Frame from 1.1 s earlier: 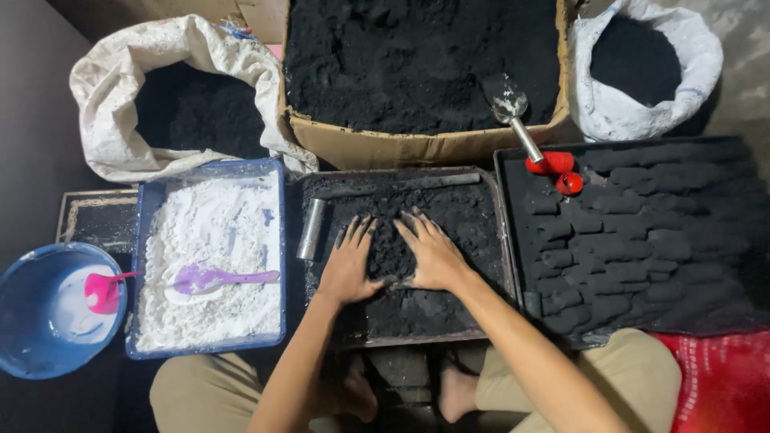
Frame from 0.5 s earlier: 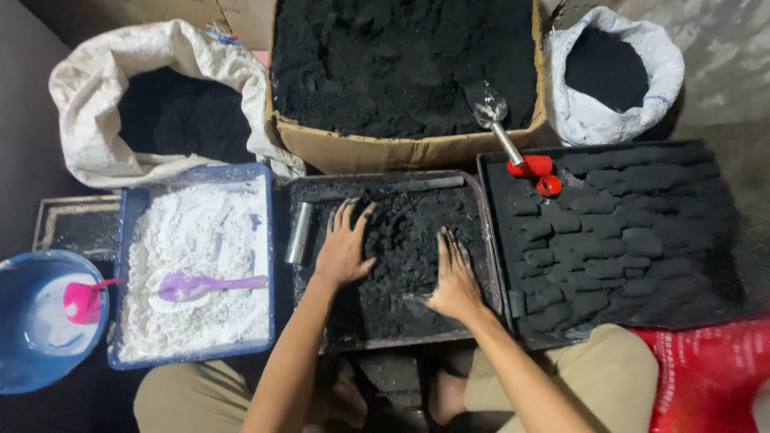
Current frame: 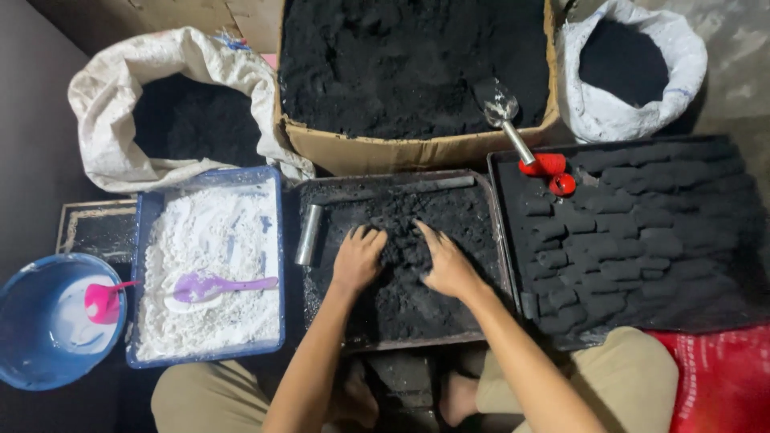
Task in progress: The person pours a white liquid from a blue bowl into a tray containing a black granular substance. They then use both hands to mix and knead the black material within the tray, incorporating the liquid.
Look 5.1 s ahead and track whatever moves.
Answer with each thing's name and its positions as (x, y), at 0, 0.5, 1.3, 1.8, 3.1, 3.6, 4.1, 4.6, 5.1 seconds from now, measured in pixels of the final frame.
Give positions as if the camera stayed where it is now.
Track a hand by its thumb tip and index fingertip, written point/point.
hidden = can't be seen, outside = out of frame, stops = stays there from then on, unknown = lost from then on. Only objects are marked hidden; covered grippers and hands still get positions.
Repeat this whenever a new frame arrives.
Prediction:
left hand: (383, 252)/(384, 238) (403, 268)/(397, 247) (391, 252)/(380, 227) (393, 255)/(376, 218) (393, 249)/(382, 222) (393, 256)/(384, 256) (387, 248)/(387, 252) (403, 267)/(400, 233) (409, 249)/(377, 208)
right hand: (423, 275)/(416, 225) (408, 252)/(403, 245) (407, 275)/(405, 253) (395, 237)/(390, 226) (422, 267)/(427, 231) (416, 251)/(414, 234) (448, 249)/(446, 229) (416, 267)/(411, 248) (404, 303)/(417, 249)

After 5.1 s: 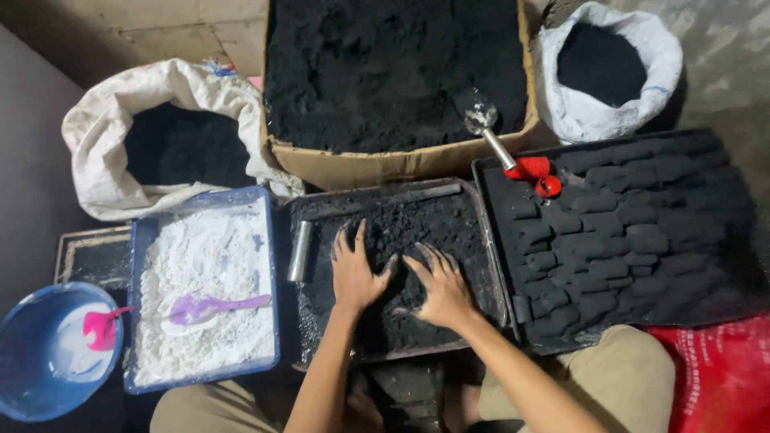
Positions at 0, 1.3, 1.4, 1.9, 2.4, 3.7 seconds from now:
damp black granular mixture: (401, 265) (391, 279) (391, 278) (395, 268) stops
left hand: (396, 258)/(363, 220) (382, 351)/(377, 264) (388, 335)/(373, 258) (378, 289)/(375, 248) (401, 270)/(389, 243) (364, 265)/(369, 257)
right hand: (395, 313)/(404, 258) (406, 288)/(413, 253) stops

